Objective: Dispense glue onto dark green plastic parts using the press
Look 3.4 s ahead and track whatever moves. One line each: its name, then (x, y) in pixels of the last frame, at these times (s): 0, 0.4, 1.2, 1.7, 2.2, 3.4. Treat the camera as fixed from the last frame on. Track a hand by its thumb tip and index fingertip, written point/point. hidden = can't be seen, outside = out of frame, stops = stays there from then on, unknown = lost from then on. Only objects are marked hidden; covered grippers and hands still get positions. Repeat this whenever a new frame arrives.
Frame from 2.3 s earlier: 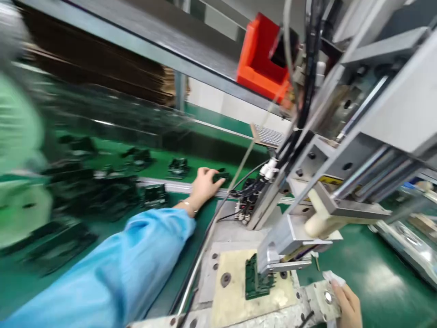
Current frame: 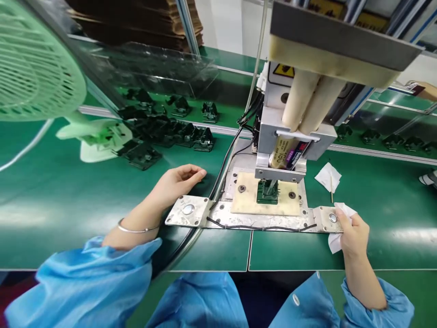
white wiping tissue: (340, 225) (341, 226) (340, 227) (340, 227) (298, 277) (311, 300)
dark green plastic part: (268, 191) (268, 191) (268, 191) (261, 206) (244, 305) (269, 269)
left hand: (211, 171)/(205, 175) (210, 173)/(204, 177) (256, 201)/(250, 170) (273, 197)/(269, 195) (278, 242)/(269, 288) (262, 309)/(260, 239)
right hand: (336, 210)/(335, 208) (336, 211)/(335, 210) (335, 211)/(336, 219) (335, 211)/(335, 216) outside/(288, 297) (289, 290)/(293, 310)

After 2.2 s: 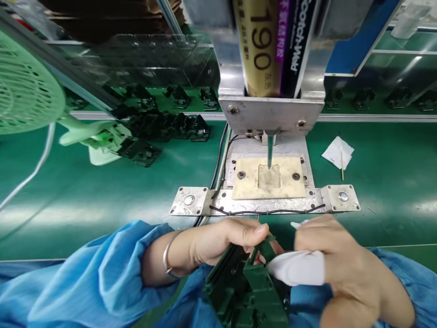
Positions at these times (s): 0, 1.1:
white wiping tissue: (297, 266) (317, 283)
dark green plastic part: (244, 290) (268, 255)
left hand: (273, 230)/(270, 273) (262, 295)/(248, 229)
right hand: outside/(289, 284) (294, 274)/(298, 292)

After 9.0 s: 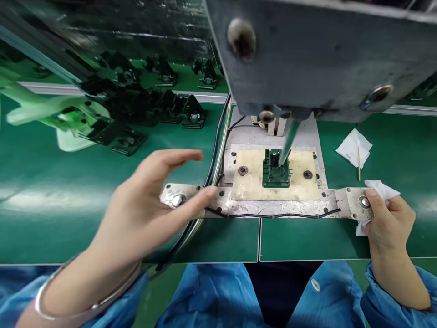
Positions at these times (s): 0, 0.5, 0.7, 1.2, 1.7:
white wiping tissue: (376, 200) (372, 200) (372, 200) (325, 325) (308, 307)
dark green plastic part: (276, 169) (276, 177) (268, 219) (281, 315) (285, 317)
left hand: (216, 189)/(204, 156) (284, 180)/(273, 161) (280, 200)/(268, 197) outside/(262, 320) outside
right hand: (366, 189)/(366, 198) (362, 189)/(360, 197) (367, 188)/(365, 193) (300, 319)/outside (299, 315)/outside

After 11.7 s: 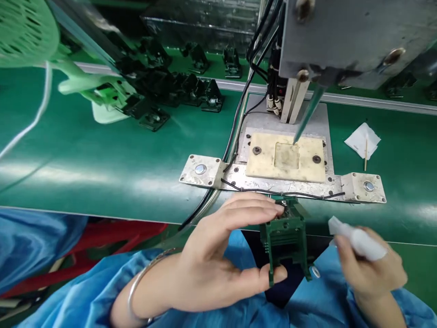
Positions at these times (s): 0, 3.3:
white wiping tissue: (356, 240) (368, 205)
left hand: (279, 271)/(282, 218) (251, 128)/(246, 117)
right hand: (340, 230)/(344, 233) (369, 184)/(363, 188)

